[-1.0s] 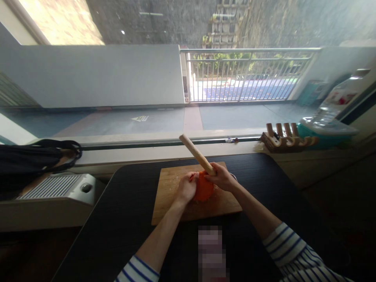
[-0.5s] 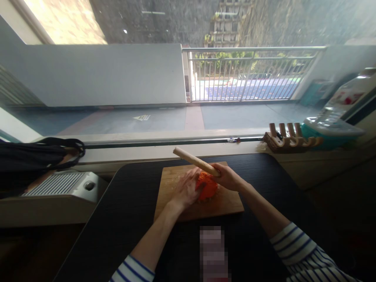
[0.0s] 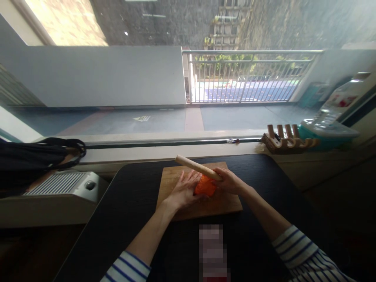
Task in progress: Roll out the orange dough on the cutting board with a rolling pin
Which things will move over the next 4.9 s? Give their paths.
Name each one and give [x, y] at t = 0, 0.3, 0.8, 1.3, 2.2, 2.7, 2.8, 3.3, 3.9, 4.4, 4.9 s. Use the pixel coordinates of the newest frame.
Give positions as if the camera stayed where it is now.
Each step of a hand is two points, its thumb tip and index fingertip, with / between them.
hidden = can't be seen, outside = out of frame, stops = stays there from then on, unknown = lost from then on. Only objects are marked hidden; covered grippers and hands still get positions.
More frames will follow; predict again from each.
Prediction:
wooden rolling pin: [202, 168] [203, 172] [205, 187] [204, 186] [204, 181] [204, 187] [205, 189] [205, 191] [204, 184] stops
left hand: [207, 197]/[206, 175] [182, 180]/[182, 182] [193, 186]/[189, 190] [189, 181]/[189, 176] [191, 171]/[188, 163] [191, 180]/[188, 171] [192, 181]/[188, 172] [192, 185]/[187, 174] [192, 175]/[188, 165] [192, 170]/[189, 162] [192, 171]/[190, 163]

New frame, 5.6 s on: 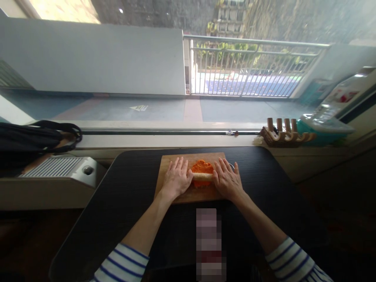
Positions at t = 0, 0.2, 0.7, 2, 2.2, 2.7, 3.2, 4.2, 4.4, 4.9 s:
wooden rolling pin: [202, 176] [202, 179] [202, 183] [199, 171] [200, 171] [200, 173] [198, 170] [200, 176] [199, 178] [201, 181]
left hand: [190, 170]/[187, 161] [190, 173]/[186, 163] [190, 180]/[186, 168] [186, 164]/[182, 158] [186, 164]/[182, 157] [187, 168]/[182, 160] [185, 162]/[180, 155] [189, 170]/[186, 163] [192, 177]/[186, 168] [194, 184]/[187, 181]
right hand: [214, 171]/[215, 162] [215, 174]/[215, 164] [216, 182]/[215, 170] [207, 158]/[207, 150] [206, 157]/[206, 149] [207, 160]/[206, 152] [203, 154]/[202, 146] [208, 169]/[210, 160] [209, 173]/[211, 163] [216, 166]/[219, 174]

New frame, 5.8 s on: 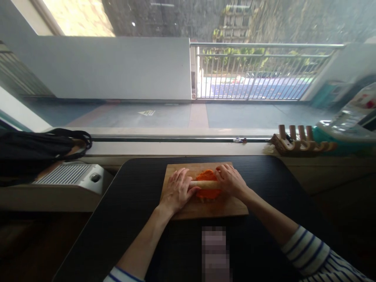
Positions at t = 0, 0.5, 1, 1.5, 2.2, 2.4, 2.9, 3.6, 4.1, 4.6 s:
wooden rolling pin: [204, 185] [205, 182] [204, 176] [204, 177] [205, 184] [204, 185] [205, 189] [197, 173] [199, 172] [199, 170]
left hand: [199, 189]/[191, 182] [200, 186]/[190, 179] [196, 169]/[187, 163] [195, 171]/[191, 166] [195, 183]/[190, 171] [196, 187]/[190, 173] [191, 193]/[192, 185] [191, 180]/[186, 181] [199, 188]/[185, 168] [195, 181]/[185, 169]
right hand: [217, 171]/[217, 174] [217, 168]/[216, 169] [215, 163]/[212, 158] [215, 166]/[213, 162] [217, 180]/[218, 170] [217, 185]/[219, 173] [220, 194]/[217, 181] [213, 171]/[208, 166] [215, 174]/[211, 170] [215, 171]/[212, 166]

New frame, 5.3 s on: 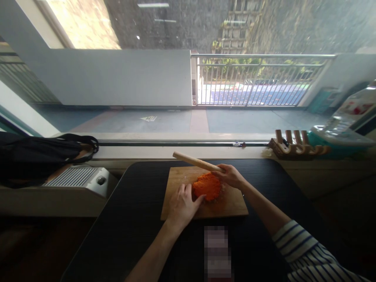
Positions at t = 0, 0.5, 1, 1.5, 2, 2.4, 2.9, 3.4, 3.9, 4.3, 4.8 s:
wooden rolling pin: [199, 163] [204, 165] [210, 181] [209, 184] [208, 183] [209, 188] [209, 191] [208, 194] [207, 197] [206, 200] [206, 206]
left hand: [203, 194]/[193, 188] [206, 194]/[199, 181] [194, 175]/[190, 168] [196, 179]/[193, 183] [197, 175]/[193, 165] [199, 180]/[195, 172] [198, 186]/[195, 176] [198, 190]/[195, 179] [197, 196]/[195, 184] [195, 204]/[194, 190] [192, 211]/[195, 200]
right hand: [213, 173]/[214, 173] [215, 174]/[218, 179] [223, 185]/[224, 183] [219, 175]/[218, 176] [216, 168]/[213, 165] [217, 179]/[217, 169] [218, 185]/[219, 173] [218, 191]/[221, 178] [218, 199]/[221, 183] [218, 206]/[219, 188] [219, 213]/[217, 195]

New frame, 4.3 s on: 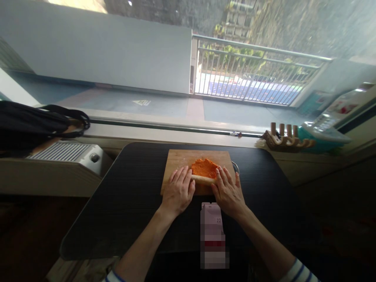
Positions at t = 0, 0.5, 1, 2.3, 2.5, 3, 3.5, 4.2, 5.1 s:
wooden rolling pin: [203, 179] [202, 184] [205, 171] [202, 164] [202, 163] [200, 162] [202, 165] [203, 172] [200, 162]
left hand: [193, 182]/[192, 170] [190, 188]/[192, 178] [194, 175]/[196, 171] [197, 158]/[189, 151] [196, 156]/[189, 149] [195, 151]/[187, 147] [197, 159]/[190, 153] [197, 172]/[191, 161] [193, 151]/[187, 146]
right hand: [214, 184]/[215, 170] [214, 191]/[214, 176] [219, 174]/[214, 166] [208, 152]/[208, 146] [208, 151]/[207, 145] [208, 150]/[206, 144] [209, 153]/[208, 147] [212, 167]/[214, 157] [207, 149]/[207, 144]

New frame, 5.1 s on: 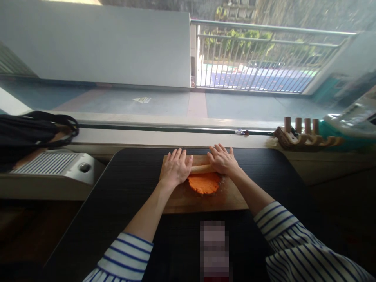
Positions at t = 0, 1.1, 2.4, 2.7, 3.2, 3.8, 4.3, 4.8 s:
wooden rolling pin: [200, 169] [201, 182] [201, 197] [203, 195] [203, 188] [200, 180] [197, 174] [195, 171]
left hand: [191, 158]/[186, 150] [191, 180]/[185, 167] [186, 203]/[186, 189] [184, 204]/[187, 195] [192, 201]/[190, 196] [190, 184]/[181, 171] [185, 172]/[178, 164] [181, 166]/[175, 161]
right hand: [208, 154]/[209, 147] [212, 177]/[214, 163] [217, 204]/[216, 185] [222, 198]/[218, 183] [220, 181]/[215, 175] [209, 163]/[206, 156] [201, 155]/[200, 149] [200, 151]/[201, 145]

